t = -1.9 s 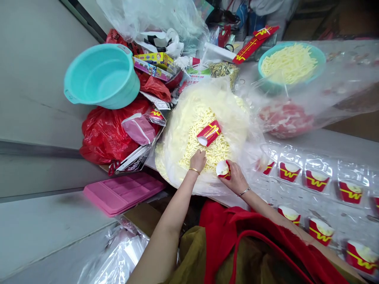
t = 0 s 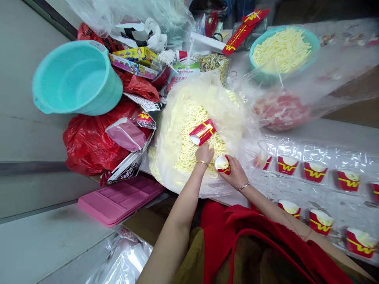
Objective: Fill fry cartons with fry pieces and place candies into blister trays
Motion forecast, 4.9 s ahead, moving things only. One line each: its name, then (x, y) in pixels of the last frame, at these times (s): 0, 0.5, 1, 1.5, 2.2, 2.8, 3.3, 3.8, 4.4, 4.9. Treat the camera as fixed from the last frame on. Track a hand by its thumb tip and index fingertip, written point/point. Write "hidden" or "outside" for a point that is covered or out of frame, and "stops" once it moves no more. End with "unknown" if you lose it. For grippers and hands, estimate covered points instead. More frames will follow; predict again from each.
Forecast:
red fry carton: (223, 165) (222, 162) (221, 161) (264, 161) outside outside hidden hidden hidden hidden
stack of red fry cartons: (203, 133) (203, 133) (203, 133) (203, 133) (203, 133) (203, 133) (203, 133) (206, 132) (220, 164) (232, 147)
left hand: (212, 149)/(211, 149) (210, 154)/(206, 159) (220, 162)/(219, 163) (265, 170)/(265, 163) outside outside outside (205, 134)/(206, 139) (219, 166)/(219, 169) (216, 161)/(214, 164)
right hand: (219, 171)/(225, 155) (218, 168)/(224, 153) (219, 167)/(221, 153) (261, 165)/(265, 154) outside outside unknown

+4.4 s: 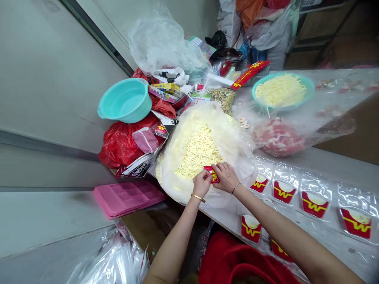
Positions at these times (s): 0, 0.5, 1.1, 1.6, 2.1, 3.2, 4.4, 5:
red fry carton: hidden hidden (220, 167) (211, 167) (212, 166) (213, 166) (216, 162) (213, 163)
red fry carton: hidden (209, 170) (201, 170) stops
stack of red fry cartons: (212, 174) (226, 162) stops
left hand: (211, 176)/(211, 178) (210, 172)/(207, 173) (197, 151)/(194, 150) (197, 161)/(196, 162) (207, 165)/(204, 167) (209, 166)/(205, 167) (197, 150)/(195, 152) (210, 164)/(211, 167)
right hand: (214, 181)/(213, 166) (208, 177)/(209, 163) (216, 177)/(224, 161) (209, 174)/(214, 158) (209, 173)/(214, 157) (211, 173)/(216, 157) (212, 170)/(219, 156) (211, 169)/(211, 156)

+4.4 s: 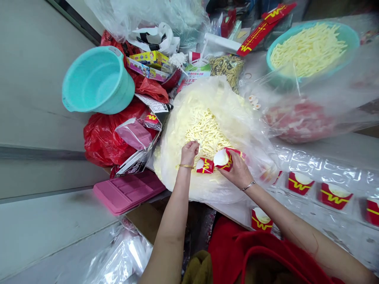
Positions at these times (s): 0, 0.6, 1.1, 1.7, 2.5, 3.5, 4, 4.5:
red fry carton: (223, 159) (220, 160) (227, 158) (231, 158) outside outside hidden hidden
red fry carton: (205, 166) (205, 166) (205, 166) hidden hidden hidden hidden (212, 168)
left hand: (199, 144)/(197, 147) (217, 162)/(218, 165) (203, 145)/(205, 142) (232, 169)/(232, 158) outside outside outside (209, 170)/(205, 169)
right hand: (219, 169)/(227, 151) (218, 167)/(218, 153) (223, 166)/(231, 151) (228, 165)/(231, 150) outside outside unknown

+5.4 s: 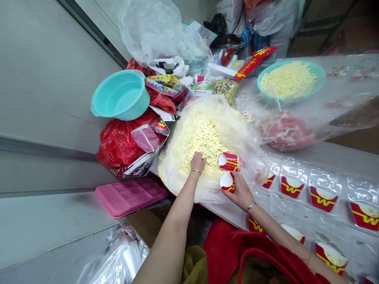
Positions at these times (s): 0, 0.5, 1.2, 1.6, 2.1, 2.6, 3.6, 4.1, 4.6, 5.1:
red fry carton: (228, 182) (216, 169) (223, 172) (224, 171) (215, 167) (223, 167) (220, 162) (225, 162) (226, 161) (232, 174)
left hand: (204, 160)/(204, 158) (211, 167)/(208, 167) (213, 154)/(208, 153) (211, 153)/(209, 154) (212, 166)/(211, 166) (215, 151)/(213, 145) (217, 161)/(215, 157) (217, 153)/(218, 153) (215, 155)/(215, 157) (239, 185)/(241, 179)
right hand: (224, 189)/(230, 172) (214, 175)/(218, 160) (220, 177)/(225, 162) (221, 176)/(227, 161) (213, 172)/(216, 158) (220, 173)/(225, 158) (217, 167)/(221, 153) (221, 168)/(227, 155) (223, 168)/(230, 155) (233, 180)/(236, 166)

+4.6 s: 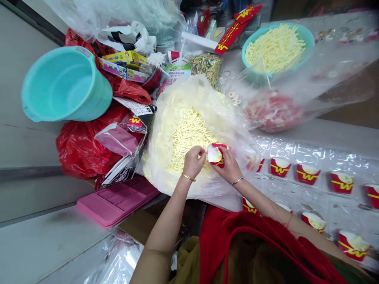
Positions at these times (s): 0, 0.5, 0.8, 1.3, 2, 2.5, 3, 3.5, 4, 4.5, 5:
red fry carton: (216, 155) (223, 171) (277, 184) outside outside hidden hidden hidden hidden hidden hidden
red fry carton: hidden hidden hidden hidden hidden hidden hidden hidden (202, 156) (212, 162) (214, 158)
stack of red fry cartons: (221, 148) (221, 148) (221, 148) (221, 148) (221, 148) (221, 148) (218, 153) (214, 159) (216, 151) (223, 150) (223, 150)
left hand: (203, 152)/(203, 153) (232, 183)/(233, 175) (278, 191)/(280, 182) outside outside (353, 205)/(350, 197) (221, 157)/(211, 151) (212, 157)/(212, 159) (196, 153)/(195, 156) (164, 130)/(160, 122) (187, 121)/(178, 111)
right hand: (213, 164)/(219, 148) (225, 176)/(226, 161) (271, 188)/(279, 173) outside outside unknown

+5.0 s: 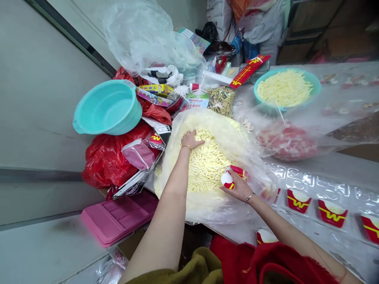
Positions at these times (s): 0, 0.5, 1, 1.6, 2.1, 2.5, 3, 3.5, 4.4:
red fry carton: (228, 181) (227, 181) (226, 180) (230, 187) (233, 202) (232, 201) (224, 200) (230, 204) (225, 197)
left hand: (204, 142)/(196, 132) (200, 167)/(203, 156) (213, 147)/(206, 135) (216, 192)/(214, 176) (201, 184)/(199, 180) (199, 185)/(197, 184) (221, 198)/(219, 194) (229, 206)/(232, 209) (205, 184)/(199, 188)
right hand: (223, 188)/(226, 172) (222, 188)/(225, 172) (221, 187)/(225, 172) (225, 195)/(229, 176) (228, 213)/(234, 189) (226, 212)/(234, 189) (219, 208)/(224, 188) (229, 210)/(226, 193) (221, 205)/(226, 185)

